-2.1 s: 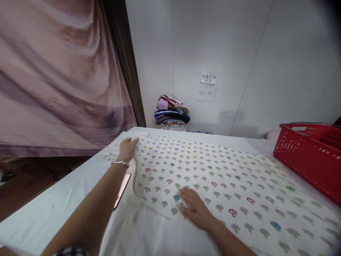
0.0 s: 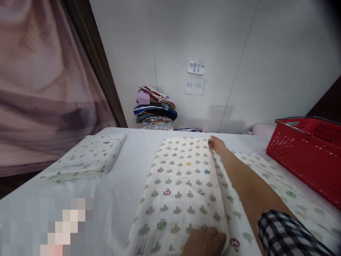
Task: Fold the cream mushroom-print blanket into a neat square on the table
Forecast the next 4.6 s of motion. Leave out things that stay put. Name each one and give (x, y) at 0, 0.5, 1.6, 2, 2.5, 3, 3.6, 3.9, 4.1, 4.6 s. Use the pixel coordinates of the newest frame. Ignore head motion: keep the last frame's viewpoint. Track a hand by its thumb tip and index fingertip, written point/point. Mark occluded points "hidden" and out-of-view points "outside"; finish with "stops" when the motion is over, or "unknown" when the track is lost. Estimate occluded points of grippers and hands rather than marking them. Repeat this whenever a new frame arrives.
cream mushroom-print blanket: (208, 188) (208, 190) (228, 209) (225, 203) (225, 206) (224, 208) (227, 210) (226, 208) (230, 209) (232, 214)
left hand: (223, 254)/(225, 245) (224, 254)/(226, 245) outside/(210, 250) (204, 251)/(205, 249) (206, 249)/(205, 248) outside/(214, 242) (223, 250)/(224, 250) outside/(225, 254) outside (166, 247)/(174, 239)
right hand: (209, 140)/(210, 137) (210, 147)/(210, 142) (243, 250)/(233, 236) (231, 245)/(218, 225) (239, 250)/(227, 235) (232, 247)/(224, 243) outside/(232, 253) outside/(232, 254) (239, 254)/(229, 237) outside/(226, 244)

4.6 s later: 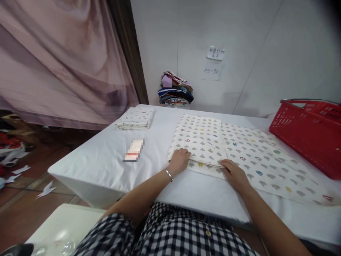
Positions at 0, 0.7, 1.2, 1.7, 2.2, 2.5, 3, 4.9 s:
cream mushroom-print blanket: (226, 147) (225, 147) (218, 143) (236, 148) (238, 146) (237, 150) (234, 151) (222, 99)
left hand: (186, 159)/(190, 157) (169, 156)/(170, 156) (178, 155)/(178, 155) (203, 164)/(206, 163) (217, 166)/(218, 167) (210, 173)/(212, 173) (209, 178)/(210, 179) (172, 65)/(171, 78)
right hand: (224, 168)/(220, 165) (223, 164)/(218, 162) (234, 158)/(230, 160) (317, 186)/(305, 182) (337, 180)/(323, 175) (336, 199)/(320, 191) (324, 194)/(324, 197) (292, 60)/(288, 62)

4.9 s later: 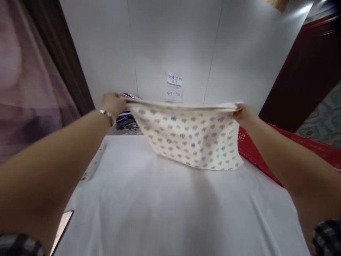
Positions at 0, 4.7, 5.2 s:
cream mushroom-print blanket: (189, 134) (170, 185) (172, 181)
right hand: (237, 97)/(235, 99) (204, 151)/(206, 146) (200, 148)/(203, 143)

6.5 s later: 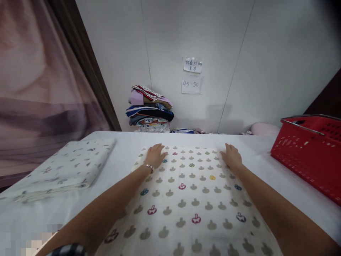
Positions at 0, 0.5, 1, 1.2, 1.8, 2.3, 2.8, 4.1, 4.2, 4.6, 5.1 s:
cream mushroom-print blanket: (188, 192) (186, 197) (185, 210) (184, 216) (184, 214) (173, 218) (170, 210) (172, 211) (171, 211) (172, 217) (171, 222)
left hand: (165, 152)/(164, 147) (156, 162)/(153, 155) (144, 182)/(141, 171) (134, 224)/(134, 202) outside outside outside outside outside outside outside
right hand: (223, 152)/(224, 145) (213, 166)/(214, 158) (226, 187)/(225, 176) (245, 230)/(239, 208) outside outside outside outside outside outside outside

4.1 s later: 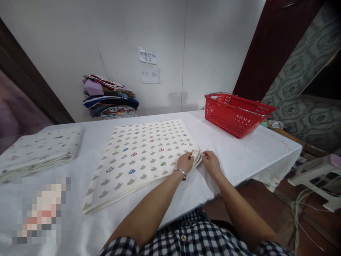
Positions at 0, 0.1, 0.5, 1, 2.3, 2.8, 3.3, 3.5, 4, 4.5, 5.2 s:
left hand: (193, 157)/(194, 156) (192, 157)/(193, 154) (191, 154)/(193, 154) (197, 158)/(198, 158) (192, 153)/(193, 148) (197, 157)/(198, 154) (196, 155)/(199, 160) (194, 153)/(197, 156) (191, 150)/(193, 150) (199, 156)/(199, 158) (194, 152)/(194, 151)

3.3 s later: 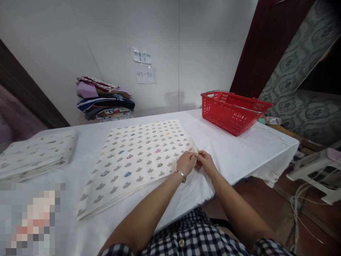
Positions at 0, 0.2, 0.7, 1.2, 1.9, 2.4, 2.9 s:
left hand: (194, 155)/(196, 160) (191, 153)/(195, 156) (188, 150)/(190, 150) (196, 156)/(196, 158) (190, 152)/(191, 151) (194, 154)/(195, 155) (196, 156)/(197, 157)
right hand: (196, 154)/(196, 155) (196, 154)/(196, 155) (197, 154)/(196, 154) (198, 154)/(198, 155) (198, 154)/(201, 150) (198, 152)/(199, 146) (196, 149)/(198, 143)

